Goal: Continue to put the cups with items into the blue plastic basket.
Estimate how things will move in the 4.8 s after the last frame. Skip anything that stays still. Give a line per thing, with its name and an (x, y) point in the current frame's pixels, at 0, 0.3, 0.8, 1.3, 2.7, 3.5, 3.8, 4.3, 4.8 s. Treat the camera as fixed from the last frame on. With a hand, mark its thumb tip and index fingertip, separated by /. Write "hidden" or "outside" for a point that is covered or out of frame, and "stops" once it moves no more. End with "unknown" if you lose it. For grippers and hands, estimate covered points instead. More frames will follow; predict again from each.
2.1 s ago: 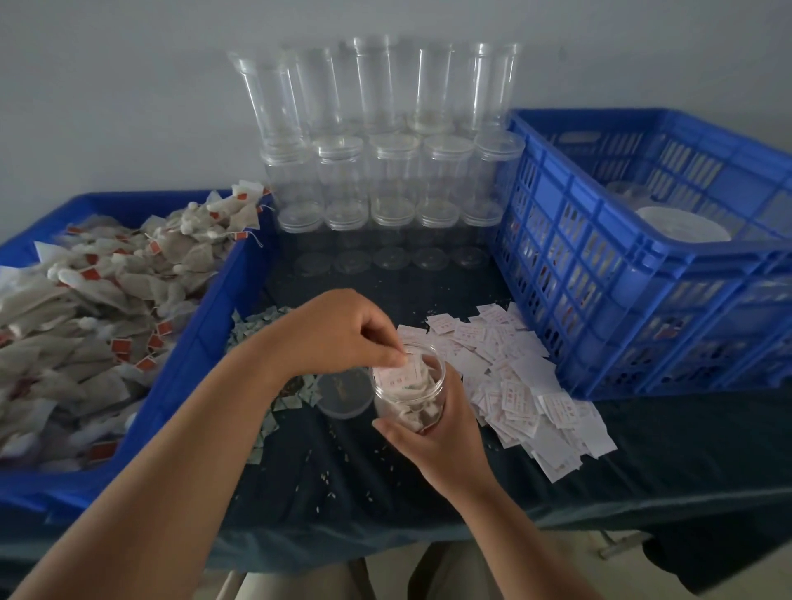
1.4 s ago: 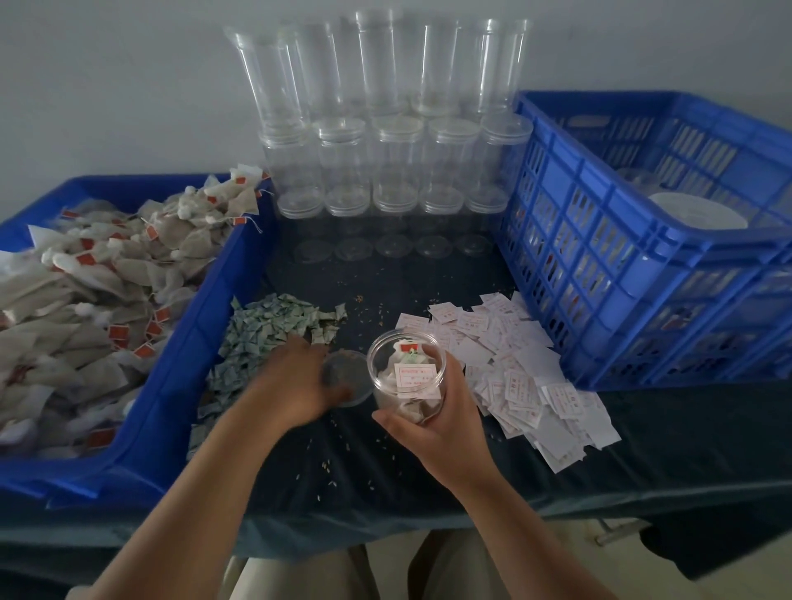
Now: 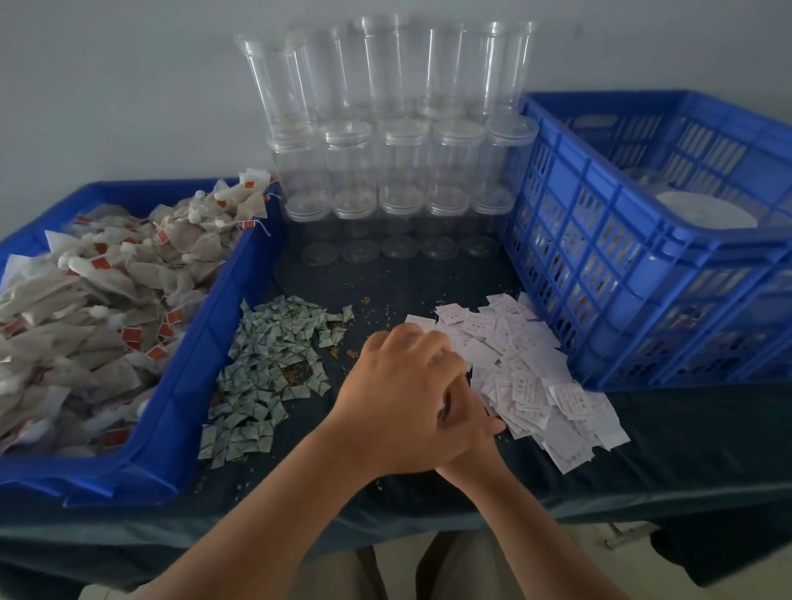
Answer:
clear plastic jar: (421, 396) (418, 396) (407, 418) (419, 410) (409, 387) (632, 183) outside (743, 217) (751, 223)
clear round lid: hidden (410, 371) (406, 394) (418, 391) (404, 362) (654, 163) outside (756, 193) (759, 201)
left hand: (494, 414)/(455, 377) (461, 389)/(460, 343) (443, 411)/(452, 395) (448, 431)/(445, 409) (433, 365)/(428, 320) (581, 62)/(580, 113) (785, 195)/(721, 161) (780, 231)/(719, 213) (767, 231)/(741, 166)
right hand: (407, 405)/(417, 372) (380, 430)/(402, 364) (373, 434)/(392, 372) (381, 435)/(400, 369) (369, 419)/(403, 366) (555, 231)/(623, 119) outside (732, 232)/(734, 188) (731, 152)/(736, 162)

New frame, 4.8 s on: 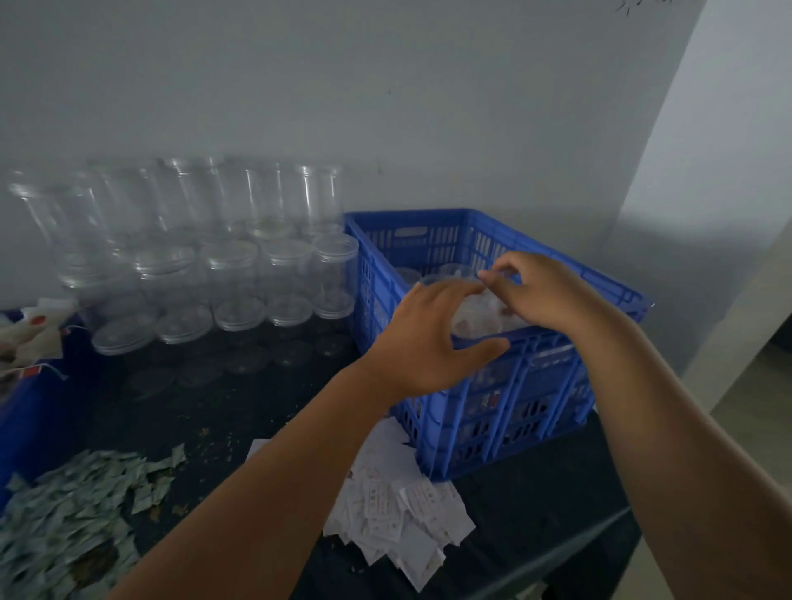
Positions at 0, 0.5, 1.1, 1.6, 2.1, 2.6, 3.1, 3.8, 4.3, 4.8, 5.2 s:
clear plastic jar: (505, 322) (498, 340) hidden hidden hidden hidden hidden hidden hidden hidden hidden
clear round lid: (505, 306) (498, 321) hidden hidden hidden hidden hidden hidden hidden hidden hidden
clear plastic jar: (59, 223) (59, 223) (59, 223) (42, 216) (140, 377) (214, 513) (223, 525) (196, 545) (196, 523) (219, 517) (175, 556)
clear round lid: (43, 182) (43, 182) (43, 182) (6, 171) (120, 351) (205, 489) (188, 511) (149, 546) (53, 499) (181, 519) (157, 545)
left hand: (501, 338)/(480, 287) (233, 462)/(245, 493) (238, 522)/(226, 540) unknown
right hand: (478, 272)/(489, 274) (297, 389)/(301, 383) (90, 250)/(170, 202) (13, 219)/(102, 205) (125, 430)/(169, 355) (174, 561)/(237, 469) (164, 573)/(195, 502) (158, 597)/(193, 499) (150, 573)/(229, 470) (183, 567)/(237, 478) outside/(197, 507)

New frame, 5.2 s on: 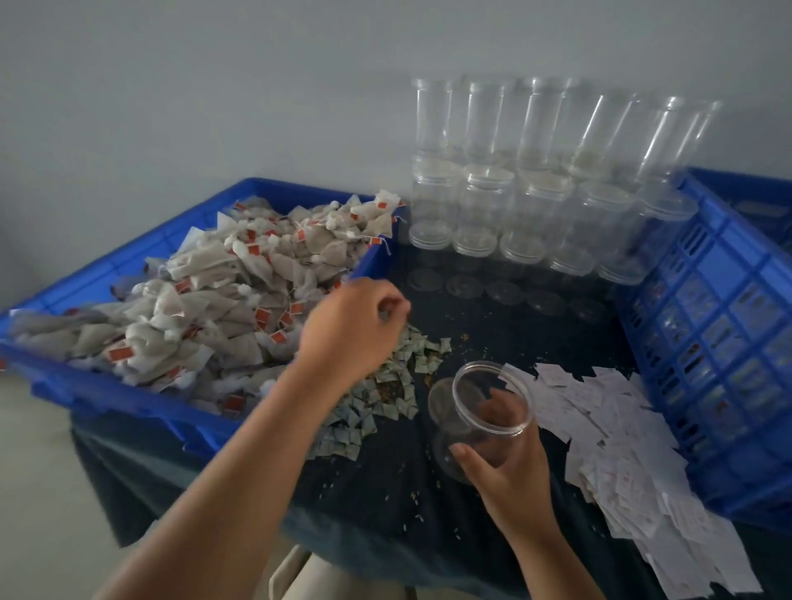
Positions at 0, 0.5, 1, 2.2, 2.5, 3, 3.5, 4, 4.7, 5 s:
clear plastic jar: (483, 421) (475, 421) (477, 418) (472, 419) (475, 417) (472, 422) (474, 421) (473, 421) (459, 424) (455, 424)
bunch of white tea bags: hidden hidden (292, 344) (450, 371) (435, 403) (500, 384) (473, 428) (473, 430) (455, 432) (451, 433)
bunch of white tea bags: hidden hidden hidden hidden hidden hidden hidden hidden (285, 342) (313, 295)
left hand: (403, 301)/(404, 306) (293, 339)/(312, 323) (298, 342)/(325, 321) (484, 353)/(477, 342) (481, 374)/(481, 372) (498, 371)/(494, 370) (496, 373)/(521, 353) (285, 330)/(304, 328) (273, 352)/(275, 352) (305, 292)/(306, 297)
right hand: (447, 448)/(488, 393) (448, 451)/(477, 402) (447, 443)/(477, 397) (443, 437)/(476, 391) (443, 435)/(476, 395) (449, 436)/(476, 393) (443, 435)/(478, 392) (448, 446)/(478, 398) (431, 459)/(457, 405) (427, 458)/(453, 404)

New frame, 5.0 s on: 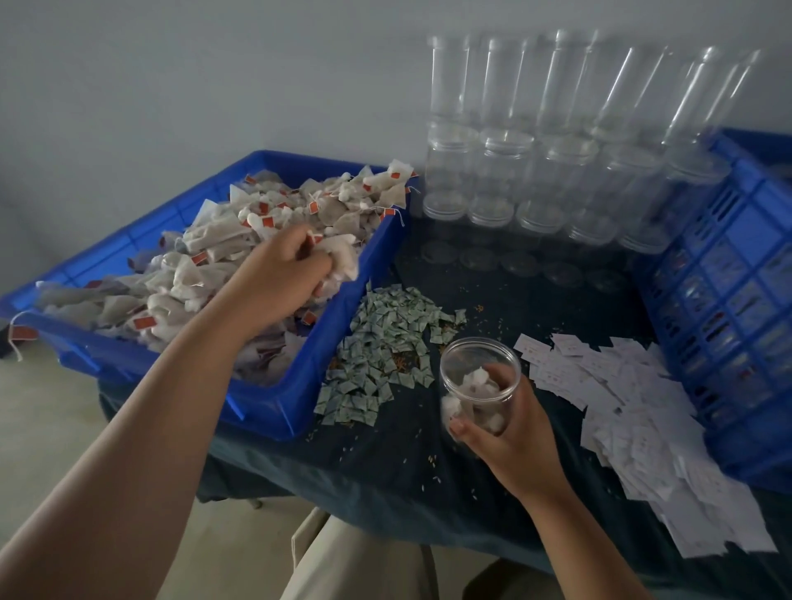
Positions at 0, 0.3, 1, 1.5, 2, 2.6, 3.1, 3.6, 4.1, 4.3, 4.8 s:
bunch of white tea bags: (335, 262) (488, 316) (471, 360) (488, 398) (473, 385) (473, 381) (469, 381) hidden hidden hidden hidden
bunch of white tea bags: hidden hidden hidden hidden hidden (312, 298) (416, 274) (474, 315) (494, 397) (488, 384) (493, 381)
left hand: (327, 259)/(328, 265) (466, 298)/(468, 309) (471, 347)/(465, 340) (484, 386)/(466, 412) (302, 329)/(311, 318) (315, 295)/(306, 313) (434, 242)/(425, 259) (494, 304)/(502, 302) (502, 386)/(516, 399) (490, 314)/(513, 308) (417, 370)/(411, 368)
right hand: (450, 421)/(476, 370) (446, 419)/(476, 366) (452, 416)/(484, 368) (448, 421)/(479, 370) (451, 422)/(479, 368) (452, 418)/(482, 368) (444, 421)/(476, 369) (447, 416)/(479, 365) (458, 414)/(488, 369) (461, 411)/(490, 366) (465, 405)/(492, 369)

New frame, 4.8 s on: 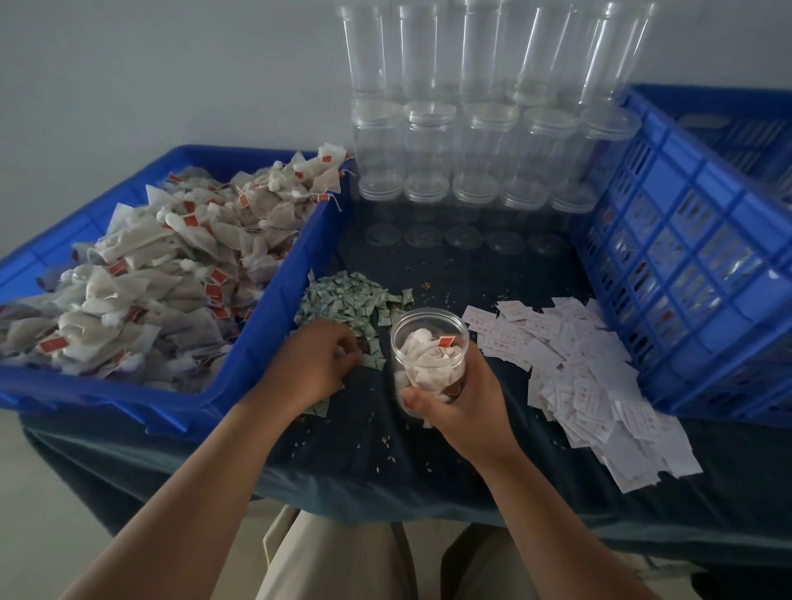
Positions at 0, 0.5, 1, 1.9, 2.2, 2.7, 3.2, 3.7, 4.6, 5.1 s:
clear plastic jar: (429, 361) (427, 369) (475, 389) (471, 386) (475, 384) (468, 386) (468, 388) (475, 391) (496, 396) (495, 390)
clear round lid: hidden hidden (425, 352) (425, 352) (425, 352) (425, 352) (449, 331) (485, 371) (497, 367) (503, 366)
bunch of white tea bags: (431, 355) (427, 373) (478, 381) (476, 378) (480, 378) (474, 395) (473, 395) hidden hidden hidden
small green sachet: (350, 353) (428, 355) (480, 379) (476, 375) (479, 373) hidden hidden hidden hidden hidden
white paper label: hidden hidden (479, 321) (477, 316) (468, 297) (464, 370) (465, 371) hidden hidden hidden
left hand: (363, 355)/(356, 354) (435, 325)/(448, 323) (461, 312)/(474, 301) (494, 300)/(448, 319) (491, 273)/(485, 287) (442, 288)/(466, 316) (442, 347)/(435, 340) (523, 436)/(522, 334) (541, 380)/(534, 339) (527, 393)/(525, 328)
right hand: (404, 383)/(431, 344) (401, 390)/(430, 341) (444, 419)/(478, 365) (447, 409)/(475, 364) (451, 410)/(479, 365) (446, 422)/(477, 364) (446, 416)/(475, 364) (443, 421)/(473, 367) (457, 419)/(473, 384) (455, 421)/(471, 371)

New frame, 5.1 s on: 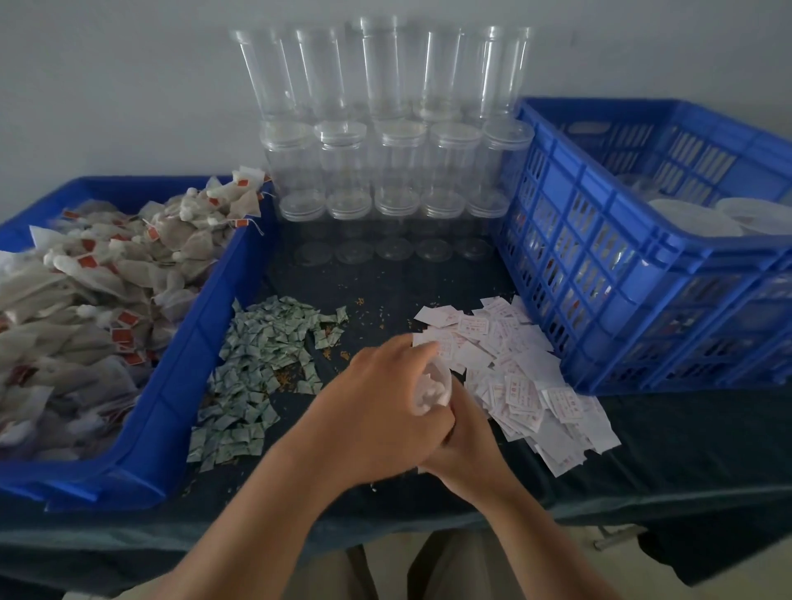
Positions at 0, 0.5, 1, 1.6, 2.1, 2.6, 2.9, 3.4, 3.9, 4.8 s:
clear plastic jar: (431, 398) (438, 398) (438, 400) (560, 321) outside (640, 187) (647, 195) (647, 198) stops
clear round lid: (424, 377) (433, 382) (446, 376) (588, 296) outside (641, 168) (649, 176) (651, 181) stops
clear plastic jar: (398, 169) (398, 169) (398, 169) (398, 169) (398, 169) (398, 169) (398, 169) (398, 169) (398, 169) (406, 137)
left hand: (450, 400)/(445, 336) (490, 399)/(448, 337) (490, 401)/(473, 325) (565, 213)/(589, 232) (712, 191)/(696, 185) (665, 196)/(645, 217) (662, 199)/(645, 218) (654, 222)/(662, 171) (421, 360)/(417, 368) (415, 367)/(404, 374)
right hand: (392, 437)/(403, 384) (393, 426)/(411, 382) (398, 430)/(429, 366) (534, 335)/(559, 243) (781, 34)/outside (614, 185)/(634, 174) (629, 139)/(625, 176) (626, 112)/(643, 104) (429, 241)/(441, 216) (380, 122)/(412, 66)

